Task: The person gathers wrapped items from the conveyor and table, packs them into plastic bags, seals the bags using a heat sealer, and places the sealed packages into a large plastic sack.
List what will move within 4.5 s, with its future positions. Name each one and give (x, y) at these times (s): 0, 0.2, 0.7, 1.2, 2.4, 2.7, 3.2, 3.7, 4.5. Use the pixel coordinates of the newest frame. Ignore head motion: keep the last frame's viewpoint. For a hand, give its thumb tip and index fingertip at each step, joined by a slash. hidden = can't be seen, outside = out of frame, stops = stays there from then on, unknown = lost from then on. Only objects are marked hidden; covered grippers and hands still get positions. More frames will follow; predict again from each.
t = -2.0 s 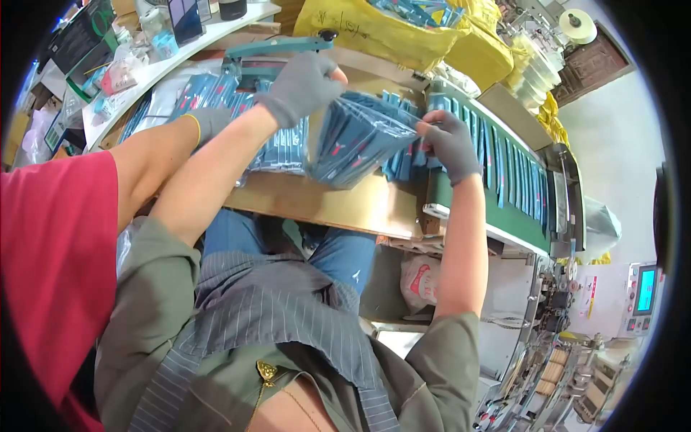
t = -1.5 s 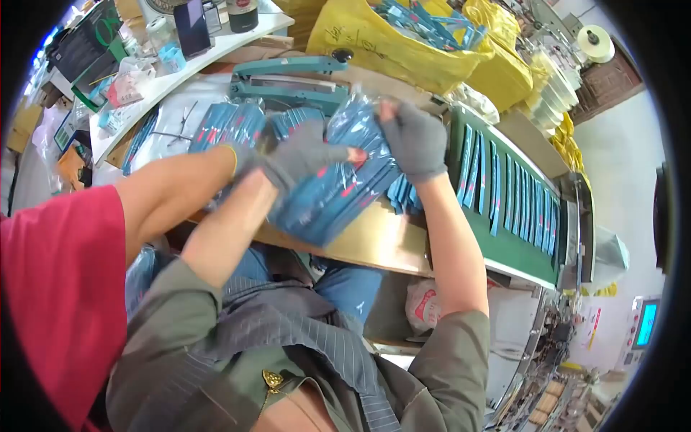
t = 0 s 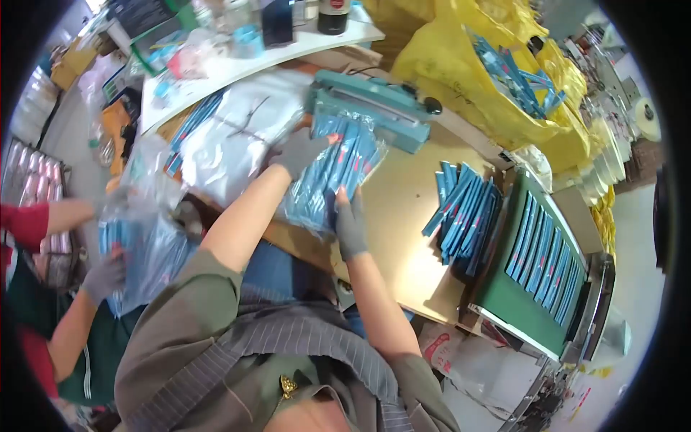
clear bag filled with blue packets: (335, 173) (307, 160) stops
bundle of blue wrapped packets: (466, 214) (466, 214) (466, 214) (466, 214) (424, 211) (437, 202) (366, 326) (375, 338) (471, 237)
small clear plastic bag: hidden (232, 134) (211, 180) (396, 271) (396, 174) (398, 154) (395, 300) (409, 318) (474, 243)
left hand: (329, 139)/(314, 140) (266, 142)/(259, 138) (202, 149)/(215, 156) (390, 275)/(416, 251) (446, 192)/(437, 195) (426, 236)/(436, 178) (378, 296)/(396, 293) (407, 295)/(404, 293) (480, 217)/(470, 199)
right hand: (343, 190)/(351, 183) (337, 198)/(335, 195) (363, 246)/(352, 239) (432, 254)/(441, 250) (448, 192)/(430, 189) (432, 231)/(457, 187) (408, 302)/(399, 284) (409, 330)/(395, 304) (525, 278)/(522, 272)

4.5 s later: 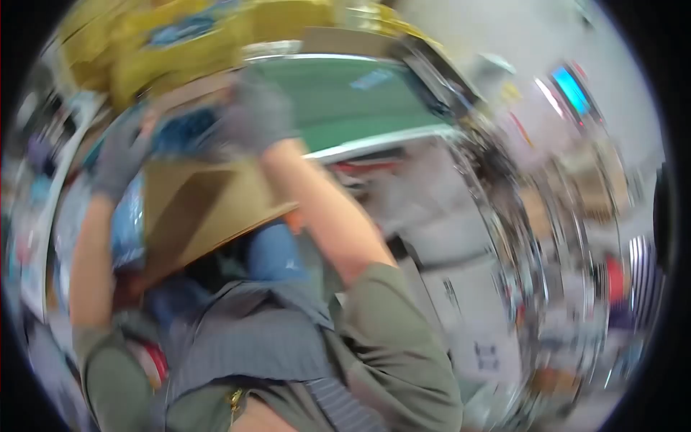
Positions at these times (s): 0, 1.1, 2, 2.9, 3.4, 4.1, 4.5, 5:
bundle of blue wrapped packets: (186, 132) (152, 186) (147, 170) (122, 216) stops
small clear plastic bag: (186, 132) (149, 179) (147, 170) (122, 216) stops
small clear plastic bag: hidden hidden hidden hidden (84, 281) (148, 237) (178, 195) (132, 197)
teal heat sealer: hidden (117, 144) (134, 136) (139, 134) stops
left hand: (153, 119)/(152, 119) (143, 161)/(143, 159) (135, 150)/(141, 153) (133, 301)/(137, 302) (74, 284)/(76, 284) (128, 230)/(132, 233) (153, 195)/(147, 175) (171, 185)/(152, 181)
right hand: (228, 101)/(231, 102) (129, 98)/(140, 92) (156, 94)/(167, 98) (202, 210)/(203, 193) (208, 224)/(208, 204) (143, 226)/(151, 233) (210, 184)/(220, 185) unknown

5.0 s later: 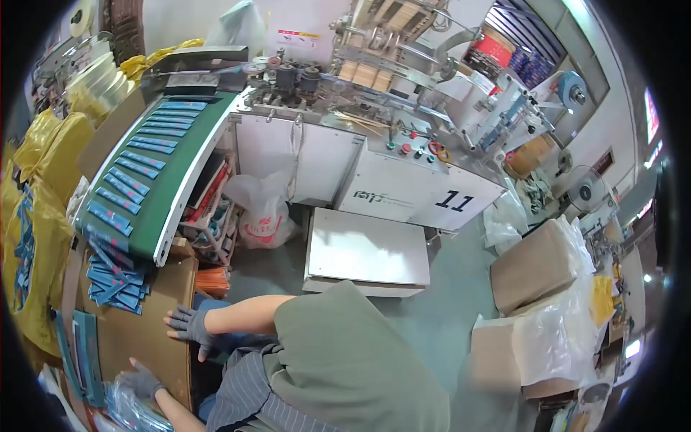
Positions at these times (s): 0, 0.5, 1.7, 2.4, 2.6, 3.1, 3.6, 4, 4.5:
bundle of blue wrapped packets: (116, 283) (116, 283) (116, 283) (116, 283) (116, 283) (116, 316) (109, 378) (189, 408) (189, 395)
small clear plastic bag: (124, 397) (120, 393) (130, 401) (129, 404) (115, 369) (104, 357) (104, 412) (119, 407) (143, 398)
left hand: (129, 361)/(119, 373) (126, 363)/(116, 374) (128, 365)/(119, 374) (126, 364)/(119, 375) (106, 320)/(107, 334) (92, 312)/(105, 315) (123, 377)/(98, 370) (153, 414)/(144, 392) (173, 413)/(183, 420)

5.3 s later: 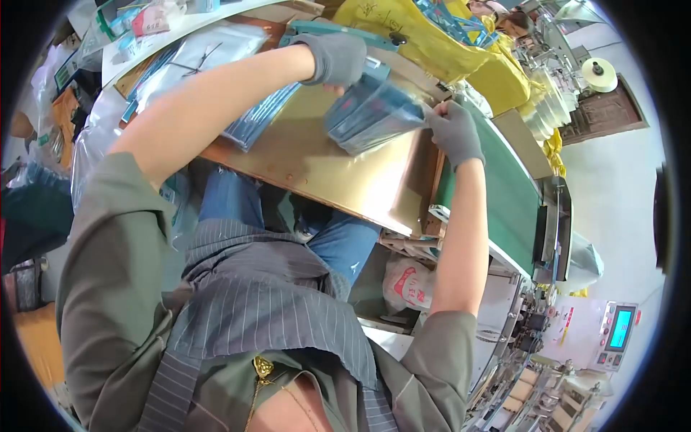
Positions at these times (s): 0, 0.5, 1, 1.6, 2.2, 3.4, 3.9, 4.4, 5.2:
bundle of blue wrapped packets: (257, 117) (257, 117) (257, 117) (257, 117) (253, 104) (154, 218) (133, 240) stops
small clear plastic bag: (257, 117) (257, 117) (257, 117) (257, 117) (253, 104) (155, 218) hidden hidden hidden
bundle of blue wrapped packets: (373, 113) (357, 101) (323, 106) (327, 70) (311, 91) (146, 220) (124, 242) (129, 241) (135, 238)
small clear plastic bag: (373, 113) (363, 98) (328, 98) (327, 70) (311, 89) (134, 223) hidden hidden hidden
large translucent plastic sack: (97, 151) (97, 151) (97, 151) (97, 151) (97, 151) (128, 222) (128, 229) (99, 217) (120, 241)
teal heat sealer: (351, 41) (351, 41) (336, 45) (325, 52) (334, 50) stops
left hand: (370, 56)/(358, 62) (404, 71)/(399, 78) (338, 86)/(333, 87) (297, 57)/(281, 38) (262, 89)/(249, 72) (74, 253)/(87, 267) (97, 260)/(89, 257) (47, 208)/(53, 212) (93, 258)/(89, 258)
right hand: (444, 109)/(445, 111) (427, 98)/(434, 95) (391, 24)/(405, 32) (382, 42)/(386, 49) (319, 101)/(321, 100) (144, 197)/(137, 189) (151, 302)/(140, 292) (135, 197)/(127, 199) (152, 249)/(126, 239)

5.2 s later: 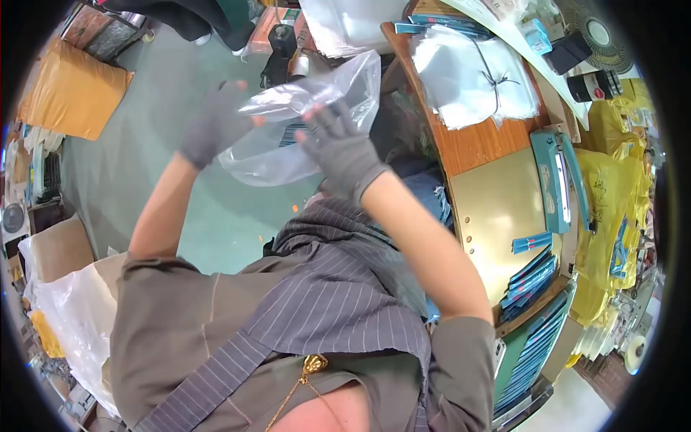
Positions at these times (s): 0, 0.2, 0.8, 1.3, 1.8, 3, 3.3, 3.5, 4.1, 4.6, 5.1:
bundle of blue wrapped packets: (529, 281) (529, 281) (529, 281) (529, 281) (529, 281) (529, 281) (529, 281) (530, 276) (552, 260) (506, 284) (466, 298)
small clear plastic bag: hidden hidden hidden hidden hidden (536, 186) (516, 200) (519, 228) (554, 218) (542, 226) (527, 236)
large translucent plastic sack: (297, 124) (304, 123) (287, 121) (278, 110) (243, 93) stops
left hand: (252, 108)/(243, 100) (277, 86)/(274, 76) (245, 79)/(231, 67) (248, 25)/(234, 24) (438, 51)/(443, 40) (555, 248)/(556, 238) (543, 255)/(545, 230) (548, 274)/(547, 250) (561, 283)/(569, 248) (536, 298)/(542, 288) (546, 303)/(550, 294)
right hand: (328, 172)/(309, 133) (323, 176)/(322, 169) (335, 171)/(336, 161) (336, 178)/(338, 158) (470, 222)/(476, 216) (538, 329)/(545, 332) (558, 320)/(550, 325) (558, 276)/(555, 292) (565, 275)/(564, 261) (568, 290)/(575, 271) (547, 274)/(538, 240)

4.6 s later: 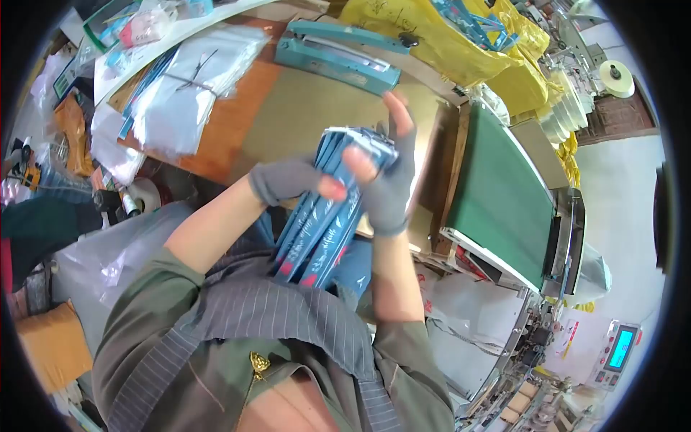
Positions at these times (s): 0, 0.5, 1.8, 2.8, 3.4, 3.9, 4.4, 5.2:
bundle of blue wrapped packets: (329, 207) (308, 257) (362, 120) (325, 141) (322, 102) (308, 101) (267, 104) (267, 104)
small clear plastic bag: (322, 117) (299, 149) (362, 120) (329, 133) (322, 101) (309, 97) (267, 104) (267, 104)
small clear plastic bag: hidden hidden hidden hidden hidden hidden (180, 116) (366, 200)
teal heat sealer: (340, 54) (340, 54) (340, 54) (336, 50) (326, 54) (335, 49) stops
left hand: (341, 196)/(363, 170) (338, 197)/(342, 179) (352, 49)/(341, 54) (331, 106)/(329, 100) (319, 81)/(315, 89) (299, 93)/(299, 88) (177, 127)/(170, 124) (360, 159)/(349, 161)
right hand: (353, 149)/(369, 111) (340, 157)/(312, 139) (450, 105)/(446, 106) (405, 30)/(419, 42) (386, 41)/(392, 49) (341, 143)/(372, 121) (325, 198)/(343, 178) (397, 165)/(396, 181)

